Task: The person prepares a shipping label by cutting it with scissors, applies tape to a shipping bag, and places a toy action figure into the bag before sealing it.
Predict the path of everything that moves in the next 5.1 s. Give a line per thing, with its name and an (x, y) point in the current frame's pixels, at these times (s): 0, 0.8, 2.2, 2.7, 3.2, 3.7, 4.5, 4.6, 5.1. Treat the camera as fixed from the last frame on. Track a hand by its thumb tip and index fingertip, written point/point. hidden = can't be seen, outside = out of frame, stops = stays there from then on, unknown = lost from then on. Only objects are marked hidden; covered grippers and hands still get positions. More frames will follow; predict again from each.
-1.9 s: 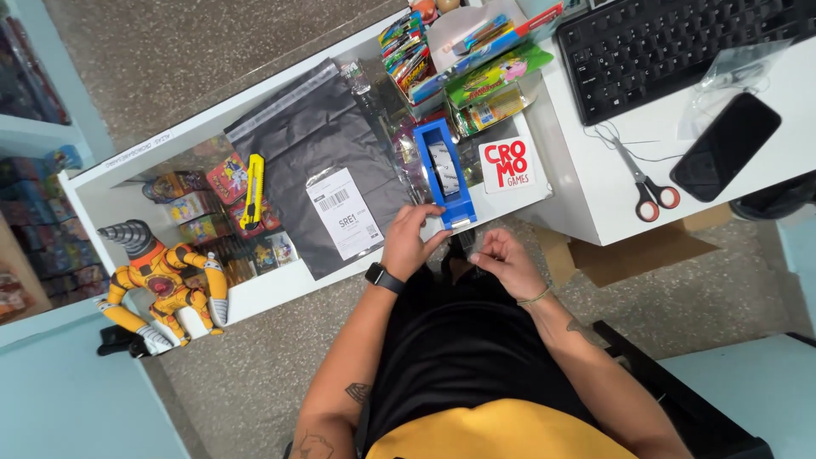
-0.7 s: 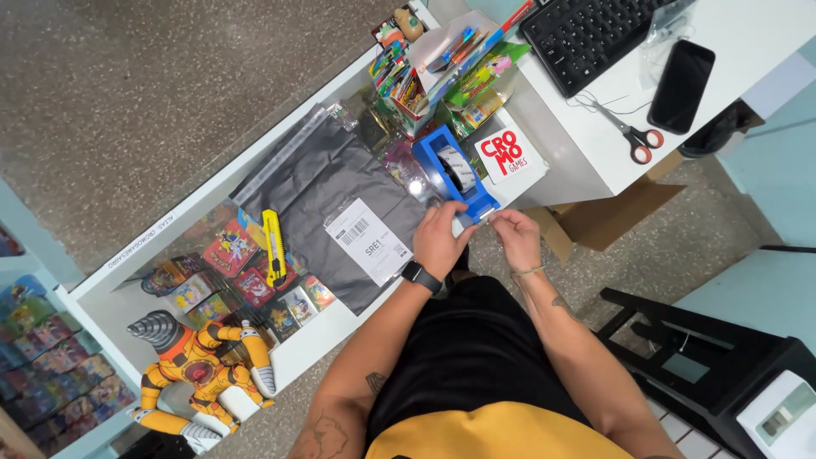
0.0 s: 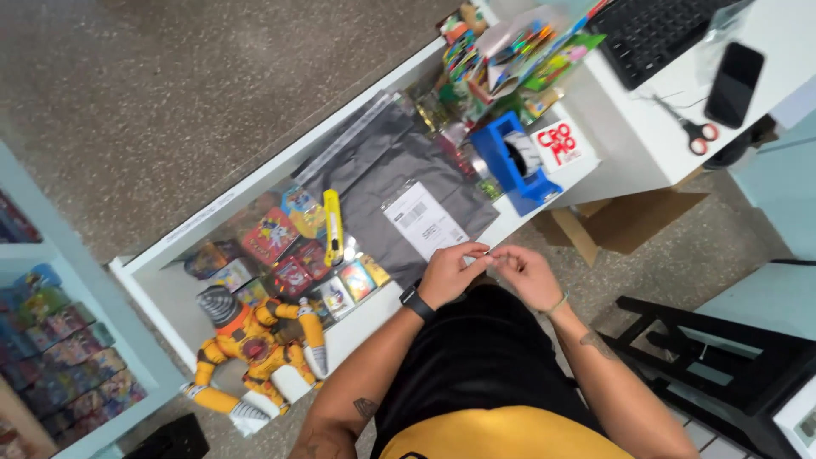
strip of clear tape: (488, 256) (419, 259) (415, 238) (407, 233) hidden hidden hidden hidden hidden
strip of clear tape: hidden hidden hidden hidden hidden hidden (551, 179) (557, 194) (569, 228)
left hand: (489, 257)/(486, 250) (400, 250)/(399, 244) (397, 222)/(391, 221) (400, 247)/(399, 220) (396, 251)/(393, 220) (369, 232)/(360, 211) (537, 215)/(529, 197) stops
right hand: (498, 263)/(491, 256) (438, 274)/(437, 268) (436, 260)/(444, 270) (414, 288)/(415, 250) (417, 298)/(429, 248) (456, 263)/(464, 230) (549, 184)/(558, 173) (562, 196)/(572, 190) (580, 243)/(590, 235)

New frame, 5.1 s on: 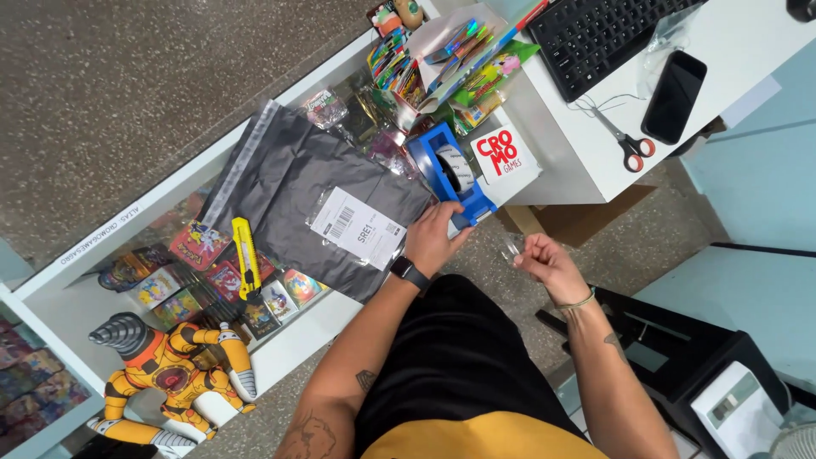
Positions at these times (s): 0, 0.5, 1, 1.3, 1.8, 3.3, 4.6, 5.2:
strip of clear tape: (505, 242) (502, 248) (492, 233) (493, 240) (464, 251) (382, 240) (374, 205) (372, 203)
left hand: (468, 229)/(459, 212) (501, 241)/(492, 248) (498, 243)/(498, 252) (497, 255)/(489, 255) (447, 281)/(444, 278) (349, 229)/(353, 222) (346, 191)/(345, 186) (344, 190)/(338, 181)
right hand: (515, 259)/(525, 249) (503, 255)/(509, 248) (491, 224)/(487, 218) (487, 222)/(487, 219) (480, 234)/(479, 232) (405, 252)/(406, 246) (404, 222)/(414, 217) (400, 217)/(414, 213)

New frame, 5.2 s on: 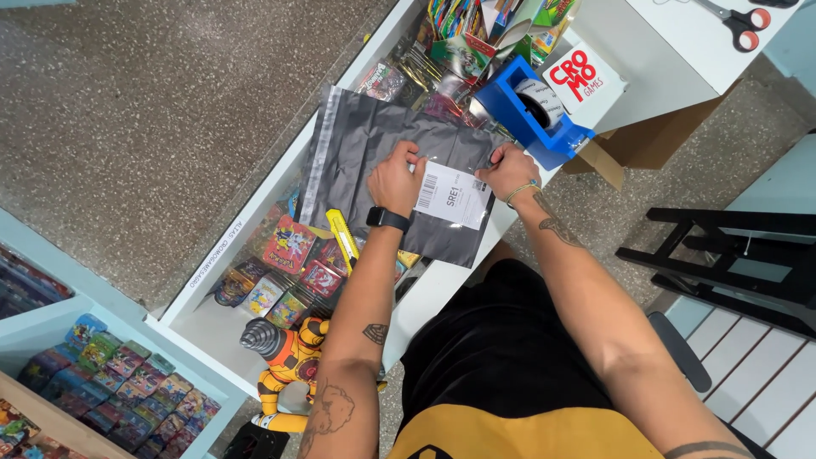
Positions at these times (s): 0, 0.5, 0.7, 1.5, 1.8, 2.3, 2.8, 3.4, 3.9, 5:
dark gray shipping bag with white label: (404, 175) (404, 175) (404, 175) (412, 179) (410, 177) (408, 173) (367, 174) (327, 140) (392, 204) (370, 246)
yellow utility knife: (344, 240) (344, 240) (344, 240) (344, 240) (344, 240) (345, 248) (494, 188) (575, 104) (561, 81) (573, 106)
left hand: (422, 160)/(415, 153) (411, 158)/(410, 155) (445, 186)/(447, 160) (351, 160)/(324, 132) (314, 176)/(288, 176) (320, 184)/(312, 186) (282, 180)/(273, 173) (423, 221)/(423, 212) (486, 269)/(462, 248) (355, 283)/(364, 280)
right hand: (481, 175)/(495, 167) (493, 177)/(498, 174) (462, 195)/(460, 167) (461, 226)/(475, 180) (479, 236)/(484, 216) (349, 270)/(343, 268) (511, 208)/(506, 185) (576, 103)/(575, 94) (568, 82)/(572, 70) (500, 249)/(499, 239)

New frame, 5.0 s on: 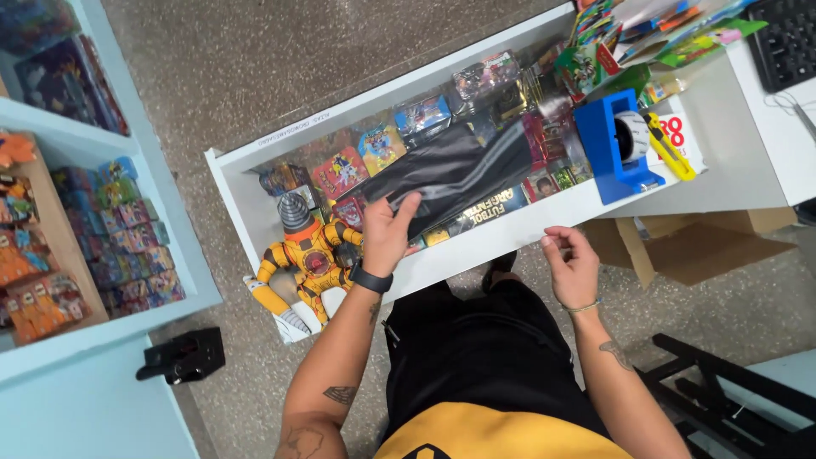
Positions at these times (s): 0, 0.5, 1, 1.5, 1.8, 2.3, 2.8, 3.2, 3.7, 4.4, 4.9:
dark gray shipping bag with white label: (446, 170) (371, 136) (412, 163) (445, 157) (445, 157) (445, 157) (445, 157) (445, 157) (444, 151) (442, 154) (395, 171)
yellow action figure with drill head: (312, 260) (312, 260) (312, 260) (312, 260) (323, 257) (448, 255) (511, 263) (572, 265) (474, 273) (468, 274) (483, 259)
left hand: (412, 199)/(420, 202) (277, 151)/(262, 144) (409, 255)/(401, 242) (383, 252)/(371, 245) (325, 249)/(288, 242) (445, 232)/(427, 194) (506, 210)/(514, 193) (438, 237)/(438, 214) (444, 235)/(445, 224) (441, 202)/(444, 200) (427, 208)/(430, 205)
right hand: (545, 239)/(548, 231) (538, 239)/(540, 232) (498, 213)/(500, 191) (507, 171)/(507, 140) (493, 187)/(501, 164) (487, 265)/(473, 219) (523, 236)/(521, 237) (605, 246)/(577, 229) (481, 241)/(461, 230) (464, 239)/(463, 233) (480, 219)/(485, 224)

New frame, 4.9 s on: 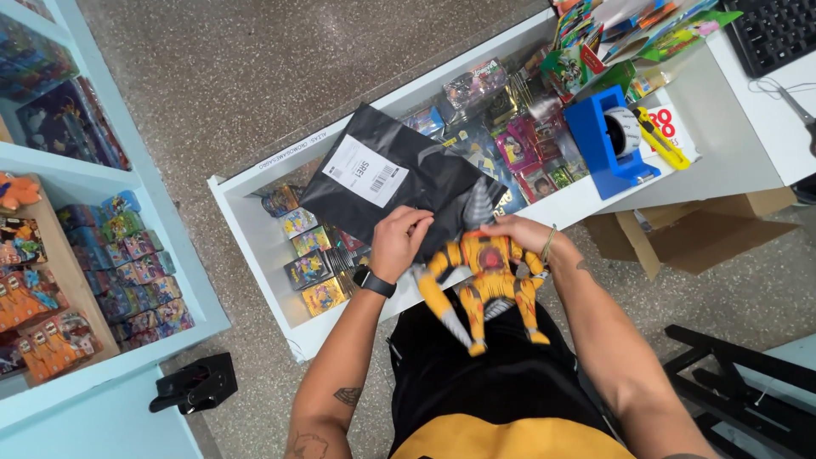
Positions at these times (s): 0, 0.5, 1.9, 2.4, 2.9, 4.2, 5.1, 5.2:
dark gray shipping bag with white label: (395, 185) (411, 178) (421, 168) (432, 172) (429, 162) (409, 176) (392, 174) (390, 171)
yellow action figure with drill head: (488, 264) (500, 260) (534, 257) (511, 240) (500, 235) (483, 235) stops
left hand: (429, 218)/(432, 214) (439, 230)/(443, 229) (437, 213)/(438, 211) (442, 238)/(449, 222) (427, 246)/(419, 239) (413, 260)/(415, 255) stops
right hand: (482, 224)/(487, 229) (463, 227)/(473, 244) (557, 255)/(555, 236) (539, 230)/(533, 232) (523, 224)/(523, 225) (505, 226)/(498, 231) (428, 241)/(434, 236) (431, 232)/(437, 231)

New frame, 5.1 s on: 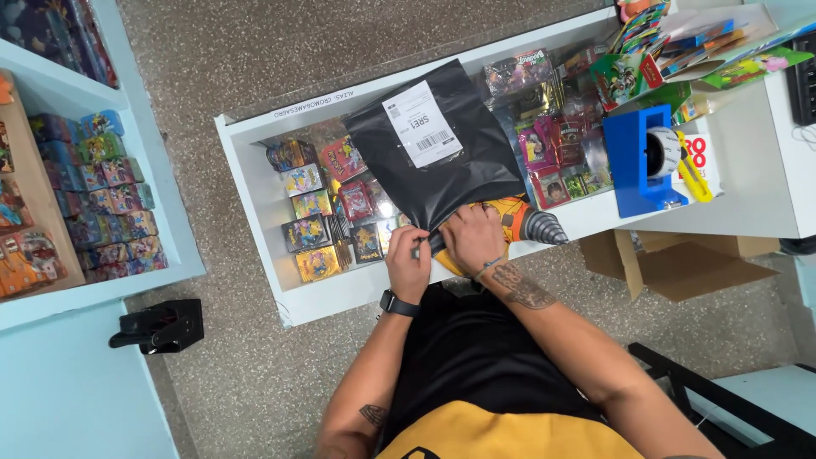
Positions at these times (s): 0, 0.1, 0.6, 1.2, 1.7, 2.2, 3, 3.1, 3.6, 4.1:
dark gray shipping bag with white label: (433, 150) (433, 147) (442, 140) (433, 135) (433, 132) (420, 140) (439, 142) (443, 143) (418, 150) (416, 162)
yellow action figure with drill head: (497, 227) (499, 225) (485, 222) (483, 212) (484, 207) (477, 199) (475, 219) (473, 216) (458, 217) (440, 225)
left hand: (420, 237)/(425, 233) (423, 237)/(428, 233) (429, 223)/(416, 235) (407, 222)/(412, 226) (405, 221)/(408, 234) (417, 236)/(421, 246) (432, 236)/(428, 250) (434, 238)/(428, 251) (433, 240)/(424, 260) (435, 246)/(424, 264)
right hand: (442, 226)/(450, 221) (447, 217)/(453, 217) (456, 278)/(455, 248) (494, 241)/(484, 227) (459, 237)/(455, 215) (425, 228)/(433, 201) (497, 231)/(509, 202) (488, 226)/(507, 208) (475, 212)/(469, 203) (449, 212)/(453, 224)

